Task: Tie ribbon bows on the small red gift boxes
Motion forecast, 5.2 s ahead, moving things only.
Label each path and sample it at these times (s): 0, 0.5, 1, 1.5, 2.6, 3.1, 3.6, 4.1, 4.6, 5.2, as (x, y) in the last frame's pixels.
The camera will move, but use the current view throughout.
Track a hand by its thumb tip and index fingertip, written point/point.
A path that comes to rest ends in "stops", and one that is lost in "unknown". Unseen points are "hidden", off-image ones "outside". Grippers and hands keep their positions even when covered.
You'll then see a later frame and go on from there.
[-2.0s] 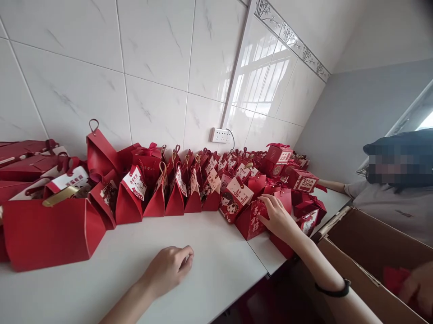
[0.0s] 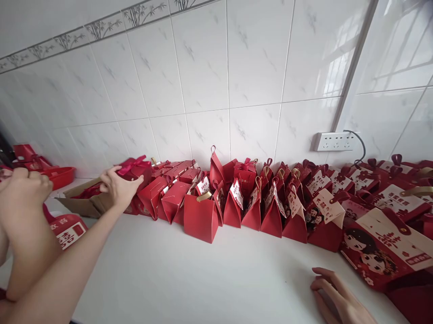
small red gift box with rope handles: (134, 176) (281, 228) (287, 253) (277, 254) (279, 259) stops
crimson satin ribbon: (134, 165) (283, 219) (286, 235) (275, 238) (279, 244) (279, 242) (277, 235) (277, 237) (275, 241) (278, 239)
left hand: (143, 175)/(122, 168) (286, 249)/(257, 223) (252, 229)/(253, 223) (242, 221)/(246, 228) (276, 269)/(279, 258) (255, 236)/(264, 230) (216, 208)/(221, 208) (265, 244)/(270, 236) (260, 237)/(260, 240) (243, 200)/(234, 215)

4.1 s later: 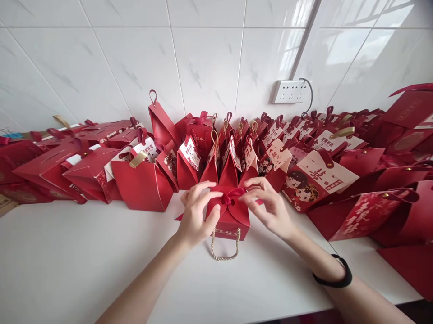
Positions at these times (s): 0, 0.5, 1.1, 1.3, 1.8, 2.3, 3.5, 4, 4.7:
small red gift box with rope handles: (228, 215) (227, 216) (223, 221) (221, 228) (237, 216) (223, 230) (220, 237) stops
crimson satin ribbon: (227, 196) (226, 200) (224, 199) (221, 207) (231, 199) (219, 212) (219, 223) (219, 220) (221, 225)
left hand: (216, 205)/(222, 196) (211, 200)/(212, 202) (182, 161)/(172, 182) (209, 154)/(199, 179) (217, 210)/(212, 215) (191, 187)/(166, 194) unknown
right hand: (248, 198)/(241, 201) (243, 194)/(241, 189) (271, 162)/(270, 177) (255, 133)/(253, 158) (248, 139)/(236, 139) (248, 126)/(245, 108) (231, 207)/(256, 212) (245, 216)/(257, 212) (250, 241)/(261, 238)

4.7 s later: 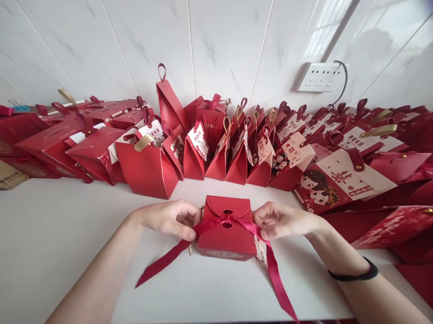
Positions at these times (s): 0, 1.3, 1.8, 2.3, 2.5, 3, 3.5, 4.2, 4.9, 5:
small red gift box with rope handles: (227, 229) (228, 229) (226, 232) (225, 246) (221, 234) (216, 231) (217, 230) (222, 229) stops
crimson satin ribbon: (228, 219) (229, 220) (227, 222) (222, 209) (214, 198) (214, 198) (218, 198) (220, 206) stops
left hand: (199, 238)/(190, 232) (200, 232)/(186, 229) (193, 235)/(181, 231) (213, 215)/(199, 218) (204, 209)/(214, 203) (206, 195)/(198, 210) (225, 186)/(224, 196) (219, 208)/(216, 215) (221, 201)/(226, 216) (220, 202)/(225, 217)
right hand: (260, 239)/(270, 237) (262, 229)/(266, 243) (267, 225)/(265, 237) (223, 201)/(226, 215) (212, 197)/(217, 207) (218, 197)/(212, 206) (218, 203)/(213, 209) (227, 200)/(235, 195) (235, 206)/(230, 214) (231, 213)/(228, 216)

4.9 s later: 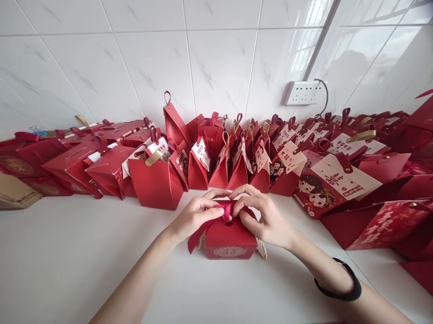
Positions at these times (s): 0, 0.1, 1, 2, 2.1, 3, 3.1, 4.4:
left hand: (226, 207)/(232, 221) (225, 209)/(231, 222) (220, 205)/(213, 216) (214, 214)/(203, 221) (214, 212)/(204, 220) (211, 210)/(201, 217) (210, 211)/(201, 218) (219, 199)/(221, 195)
right hand: (239, 212)/(235, 219) (236, 219)/(234, 221) (241, 223)/(239, 226) (248, 230)/(259, 235) (246, 221)/(258, 227) (246, 224)/(247, 229) (248, 225)/(250, 230) (243, 191)/(243, 199)

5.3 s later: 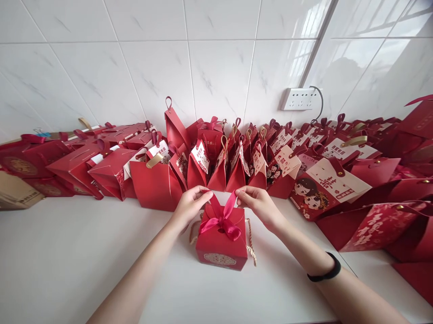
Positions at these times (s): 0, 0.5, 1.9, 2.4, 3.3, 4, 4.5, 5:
small red gift box with rope handles: (223, 238) (224, 240) (227, 244) (227, 249) (227, 251) (225, 248) (229, 246) (227, 249)
crimson satin ribbon: (222, 221) (222, 225) (226, 231) (225, 237) (224, 238) (223, 228) (227, 227) (224, 232)
left hand: (215, 192)/(212, 195) (204, 208)/(183, 222) (207, 234)/(193, 236) (212, 219)/(206, 217) (212, 213)/(201, 215) (212, 197)/(205, 203) (214, 198)/(207, 203) (216, 238)/(192, 242)
right hand: (233, 190)/(235, 199) (242, 215)/(263, 231) (251, 231)/(262, 229) (251, 222)/(253, 221) (245, 215)/(247, 220) (234, 194)/(235, 203) (232, 191)/(235, 201) (241, 254)/(256, 240)

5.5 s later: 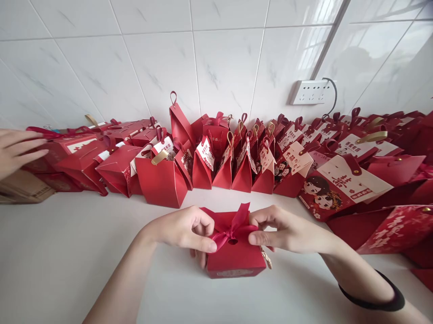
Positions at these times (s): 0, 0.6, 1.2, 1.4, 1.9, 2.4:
left hand: (220, 250)/(201, 244) (212, 252)/(199, 244) (209, 253)/(197, 246) (209, 253)/(196, 244) (210, 250)/(196, 245) (216, 233)/(211, 229)
right hand: (247, 242)/(261, 246) (263, 241)/(272, 252) (267, 247)/(277, 249) (269, 248)/(278, 251) (269, 231)/(277, 231) (256, 313)/(232, 264)

